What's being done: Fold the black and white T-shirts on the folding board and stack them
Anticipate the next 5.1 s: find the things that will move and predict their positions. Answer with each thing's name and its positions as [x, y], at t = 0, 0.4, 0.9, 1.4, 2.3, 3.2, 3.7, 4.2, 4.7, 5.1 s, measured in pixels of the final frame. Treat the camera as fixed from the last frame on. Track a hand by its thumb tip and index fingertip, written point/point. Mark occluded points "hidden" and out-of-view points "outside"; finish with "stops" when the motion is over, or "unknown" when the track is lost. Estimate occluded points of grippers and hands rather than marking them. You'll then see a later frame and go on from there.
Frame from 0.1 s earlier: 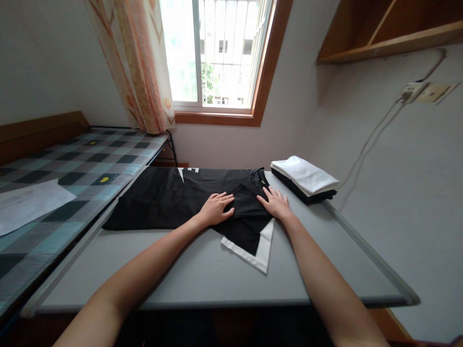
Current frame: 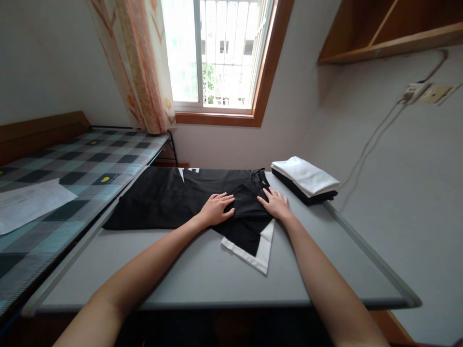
left hand: [235, 210]/[237, 199] [234, 210]/[237, 200] [234, 210]/[237, 200] [234, 211]/[238, 200] [232, 207]/[234, 199] [223, 197]/[226, 197] stops

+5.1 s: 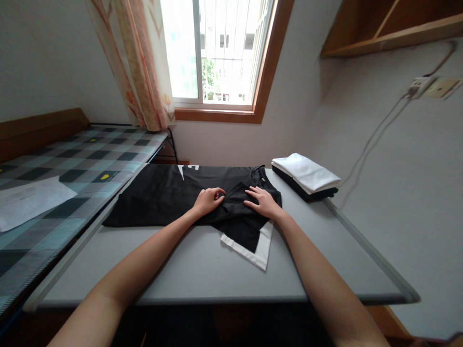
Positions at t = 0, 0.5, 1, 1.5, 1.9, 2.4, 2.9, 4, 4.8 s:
left hand: [224, 197]/[224, 195] [221, 194]/[224, 192] [224, 198]/[224, 196] [233, 204]/[224, 206] [229, 217]/[225, 216] [226, 216]/[223, 216] [227, 221]/[224, 219] [235, 225]/[237, 219] [239, 214]/[242, 203]
right hand: [244, 202]/[244, 192] [244, 202]/[244, 192] [238, 203]/[236, 191] [254, 190]/[251, 188] [260, 196]/[265, 201] [263, 198]/[266, 201] [261, 197]/[266, 199] [260, 195]/[265, 199] [260, 192]/[262, 194]

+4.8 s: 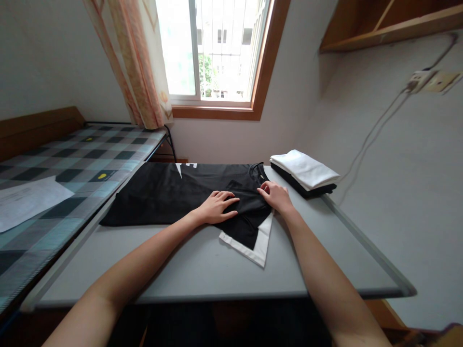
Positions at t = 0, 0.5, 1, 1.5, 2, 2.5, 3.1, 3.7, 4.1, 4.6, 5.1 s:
left hand: [237, 212]/[241, 200] [229, 206]/[232, 194] [235, 207]/[237, 200] [233, 210]/[236, 197] [235, 213]/[236, 196] [235, 215]/[237, 198] [234, 213]/[237, 198] [234, 213]/[238, 199] [213, 201]/[216, 189] [191, 193]/[190, 182] [191, 202]/[190, 189]
right hand: [258, 189]/[261, 191] [238, 202]/[236, 191] [238, 201]/[237, 190] [251, 193]/[251, 186] [262, 187]/[267, 194] [261, 195]/[270, 201] [259, 184]/[260, 185] [241, 197]/[239, 189] [242, 197]/[241, 196] [244, 196]/[246, 184] [252, 206]/[250, 195]

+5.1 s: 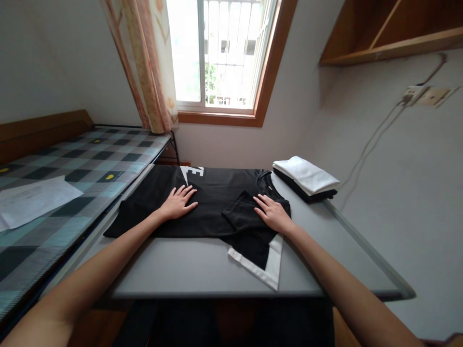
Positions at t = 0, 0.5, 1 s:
left hand: [197, 204]/[196, 191] [181, 236]/[171, 230] [125, 240]/[127, 239]
right hand: [256, 209]/[253, 198] [262, 231]/[269, 226] [277, 228]/[272, 227]

